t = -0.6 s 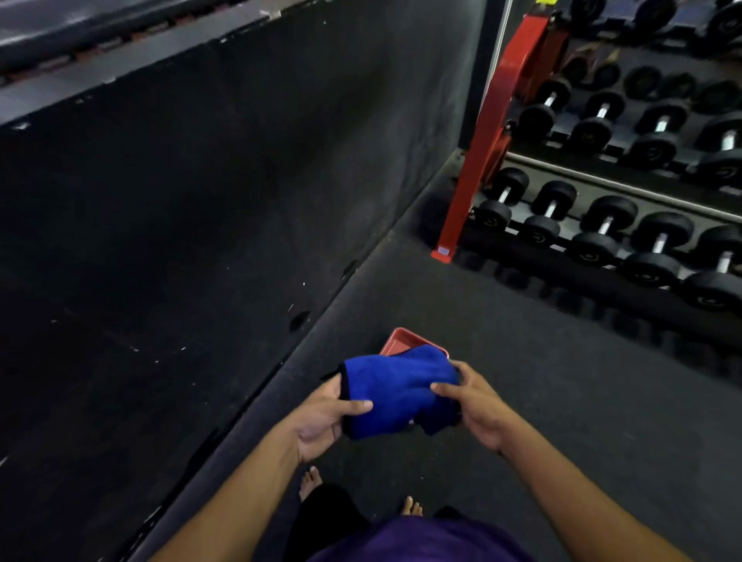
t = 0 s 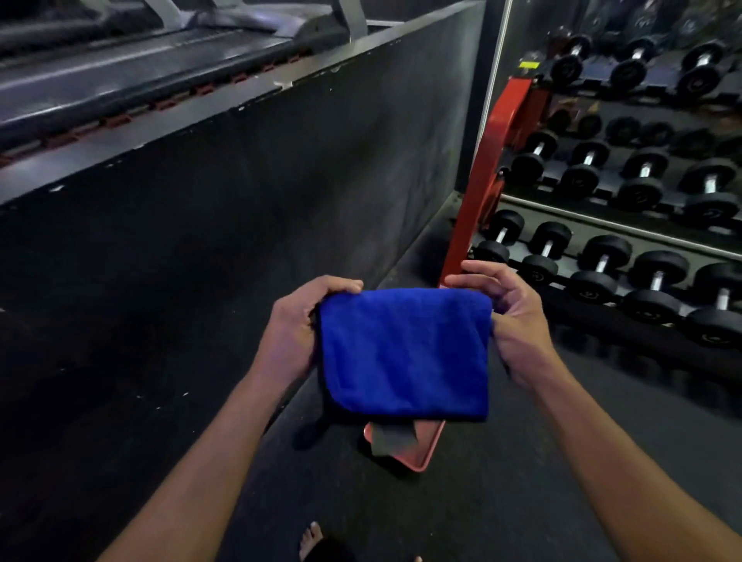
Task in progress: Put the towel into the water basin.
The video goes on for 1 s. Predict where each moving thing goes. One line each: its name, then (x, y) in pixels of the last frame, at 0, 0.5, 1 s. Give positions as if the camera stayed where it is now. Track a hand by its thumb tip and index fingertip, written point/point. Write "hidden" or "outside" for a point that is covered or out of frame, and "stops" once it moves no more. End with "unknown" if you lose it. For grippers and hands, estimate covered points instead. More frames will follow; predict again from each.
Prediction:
blue towel: (406, 352) (400, 358) (386, 393)
left hand: (341, 315)/(358, 292) (342, 344)/(356, 328) (340, 350)/(353, 354)
right hand: (452, 313)/(456, 277) (453, 332)/(442, 329) (411, 357)/(410, 362)

